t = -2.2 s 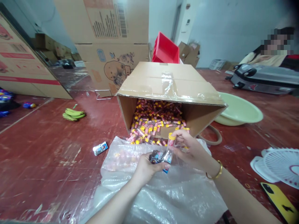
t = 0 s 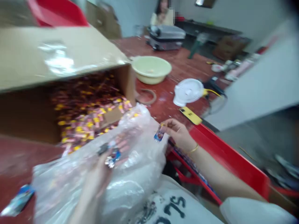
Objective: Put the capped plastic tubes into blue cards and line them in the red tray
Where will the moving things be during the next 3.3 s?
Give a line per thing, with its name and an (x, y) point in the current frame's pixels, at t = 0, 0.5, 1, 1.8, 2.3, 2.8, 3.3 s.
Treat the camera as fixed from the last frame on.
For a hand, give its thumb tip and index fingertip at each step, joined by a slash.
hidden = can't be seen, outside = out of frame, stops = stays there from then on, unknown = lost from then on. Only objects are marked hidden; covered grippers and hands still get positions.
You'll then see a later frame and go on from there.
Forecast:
stack of blue cards: (111, 156) hidden hidden (83, 166) (96, 157) (91, 158) (86, 154)
yellow-capped plastic tube: (160, 132) (254, 213) hidden hidden hidden hidden hidden
yellow-capped plastic tube: hidden hidden hidden hidden (94, 129) (88, 138) (98, 149)
right hand: (164, 130)/(166, 128) (248, 186)/(245, 183) (230, 162)/(228, 160) (86, 122)/(88, 117) (98, 135)/(96, 125) (92, 140)/(88, 132) (99, 172)/(95, 142)

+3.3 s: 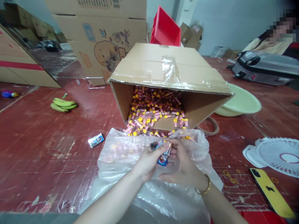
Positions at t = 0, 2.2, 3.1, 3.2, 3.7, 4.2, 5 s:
stack of blue cards: (156, 148) (173, 163) (155, 150) (156, 149) (157, 151) (160, 153) (160, 154)
yellow-capped plastic tube: hidden hidden (166, 125) (170, 131) (180, 137) (178, 135) (173, 138)
left hand: (171, 144)/(173, 146) (188, 167)/(175, 161) (165, 148)/(163, 153) (165, 146)/(163, 151) (166, 145)/(165, 149) (172, 158)/(165, 156) (176, 160)/(169, 157)
right hand: (160, 171)/(166, 143) outside (165, 125)/(164, 118) (170, 129)/(168, 125) (177, 134)/(176, 138) (178, 138)/(181, 134) (171, 141)/(176, 137)

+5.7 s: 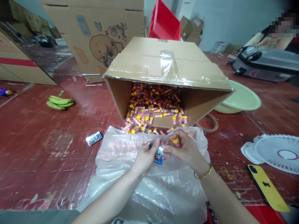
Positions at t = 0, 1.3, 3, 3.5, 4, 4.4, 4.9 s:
stack of blue cards: (156, 153) (156, 154) (171, 174) (174, 175) (164, 162) (157, 164) (162, 160)
yellow-capped plastic tube: (172, 142) (171, 141) outside (222, 212) hidden hidden hidden
left hand: (162, 138)/(166, 142) (170, 148)/(170, 148) (187, 176)/(174, 167) (188, 175)/(175, 166) (174, 159)/(168, 159) (168, 163)/(163, 162) (176, 164)/(168, 160)
right hand: (165, 146)/(173, 141) (173, 132)/(176, 134) (250, 219)/outside (222, 201)/(223, 201) (274, 216)/outside (157, 124)/(161, 126) (186, 140)/(192, 131)

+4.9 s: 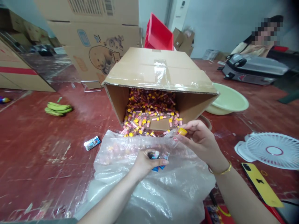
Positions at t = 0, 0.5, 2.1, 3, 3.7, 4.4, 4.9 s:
stack of blue cards: (158, 159) (156, 163) (161, 160) (162, 162) (166, 161) (144, 155) (142, 153)
yellow-capped plastic tube: (178, 133) (166, 148) (227, 219) (224, 220) hidden hidden hidden
left hand: (171, 162)/(163, 159) (167, 151)/(168, 150) (166, 155)/(168, 152) (166, 156)/(169, 153) (173, 159)/(170, 156) (150, 147)/(153, 149) (152, 150)/(149, 150)
right hand: (178, 139)/(183, 130) (167, 144)/(168, 143) (233, 214)/outside (224, 215)/(222, 213) unknown

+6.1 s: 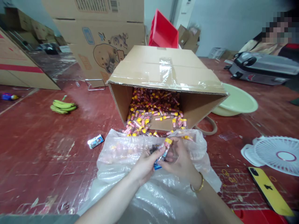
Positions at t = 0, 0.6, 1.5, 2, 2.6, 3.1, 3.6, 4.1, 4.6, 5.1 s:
stack of blue cards: (156, 153) (159, 153) (163, 166) (161, 167) (141, 165) (144, 159) (151, 157) (160, 161) (157, 159) (157, 158)
yellow-capped plastic tube: (166, 148) (167, 152) outside hidden hidden hidden hidden hidden hidden hidden
yellow-capped plastic tube: hidden hidden hidden hidden hidden (148, 126) (164, 126) (175, 135) (171, 141) (166, 142)
blue printed card: hidden hidden (169, 144) (169, 144) (166, 144) (145, 173) hidden hidden hidden hidden
left hand: (167, 147)/(170, 149) (170, 147)/(172, 151) (168, 160)/(173, 156) (166, 159)/(170, 156) (148, 149)/(150, 149) (153, 150)/(151, 154) (157, 152)/(157, 156) (166, 155)/(163, 161) (168, 158)/(161, 163) (169, 159)/(162, 161)
right hand: (159, 162)/(166, 142) (158, 166)/(166, 145) outside outside (162, 143)/(164, 143) (153, 128)/(150, 127) (162, 130)/(164, 120) (174, 143)/(180, 131) (172, 146)/(175, 138) (166, 144)/(170, 137)

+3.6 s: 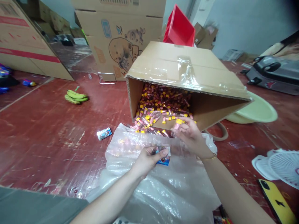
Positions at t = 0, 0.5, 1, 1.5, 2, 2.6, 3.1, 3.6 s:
stack of blue cards: (162, 155) (171, 160) (169, 158) (169, 157) (169, 166) (176, 155) (177, 156) (187, 162)
yellow-capped plastic tube: (177, 126) (191, 136) (186, 141) (181, 142) (183, 148) (186, 159) (280, 209) outside
left hand: (170, 151)/(168, 155) (178, 155)/(174, 160) (180, 158)/(172, 162) (181, 160)/(173, 160) (187, 153)/(187, 157) (189, 158)/(184, 163) (183, 151)/(172, 161) (197, 159)/(186, 155)
right hand: (175, 130)/(177, 120) (189, 144)/(196, 132) (187, 147)/(191, 139) (181, 144)/(184, 137) (186, 146)/(186, 143) (175, 169)/(186, 148) (246, 205)/(285, 209) outside

